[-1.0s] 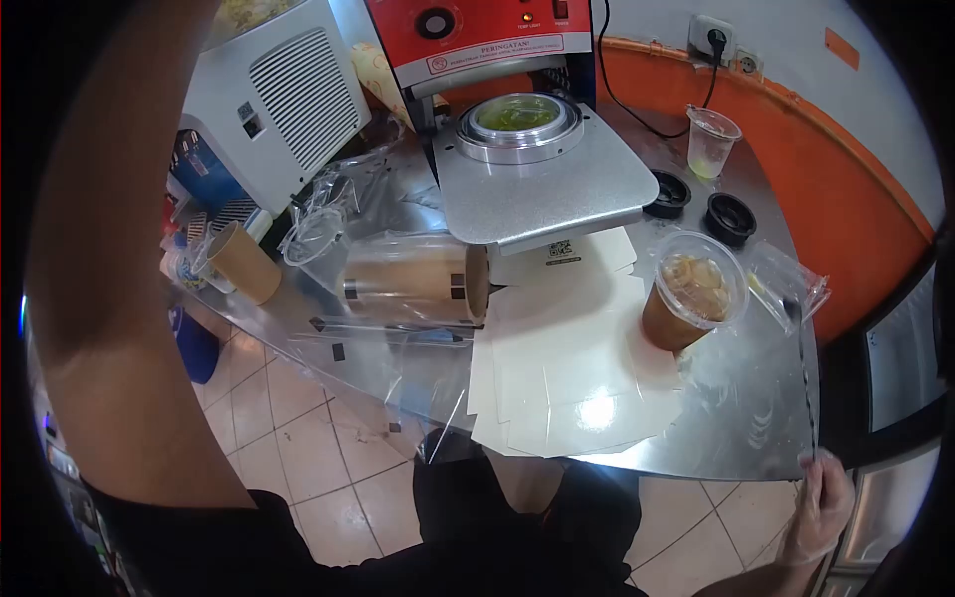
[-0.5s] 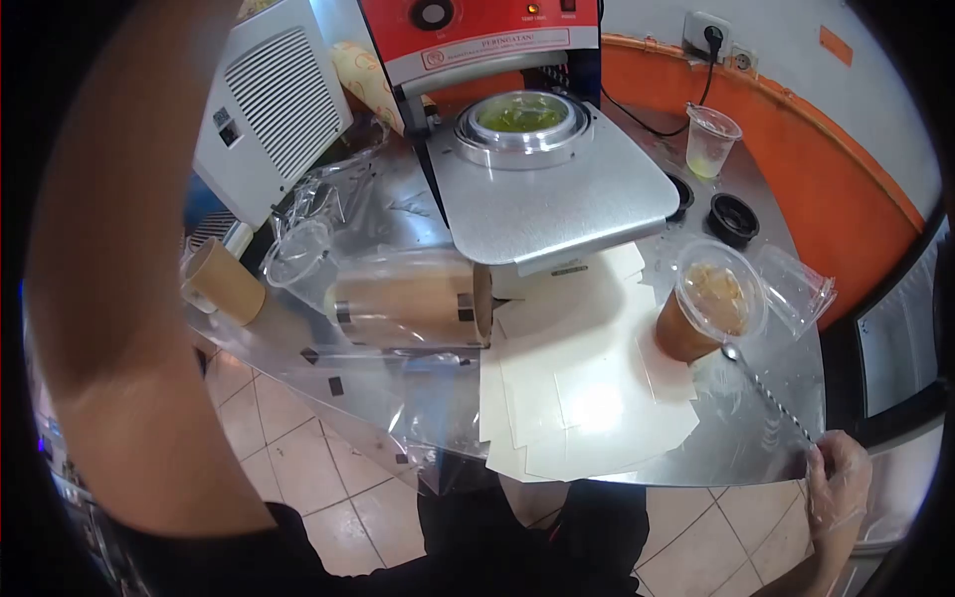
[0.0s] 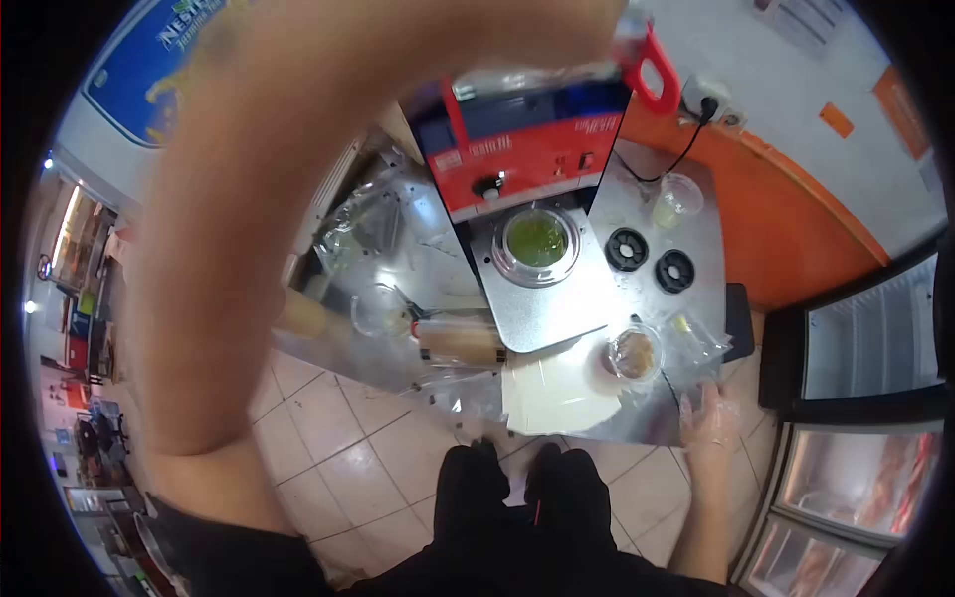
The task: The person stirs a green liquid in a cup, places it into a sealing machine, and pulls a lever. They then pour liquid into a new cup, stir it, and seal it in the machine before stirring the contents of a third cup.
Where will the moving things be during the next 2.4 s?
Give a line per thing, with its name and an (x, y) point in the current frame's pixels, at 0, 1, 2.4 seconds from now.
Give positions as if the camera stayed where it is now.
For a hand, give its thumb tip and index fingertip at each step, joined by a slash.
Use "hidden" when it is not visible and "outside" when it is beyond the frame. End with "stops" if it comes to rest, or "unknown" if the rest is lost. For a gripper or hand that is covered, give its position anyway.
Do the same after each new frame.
sealing film roll with red ends: (545, 72) outside outside
left hand: (591, 36)/outside (627, 9)/outside outside
right hand: (687, 392)/(696, 385) (492, 211)/(471, 213) outside

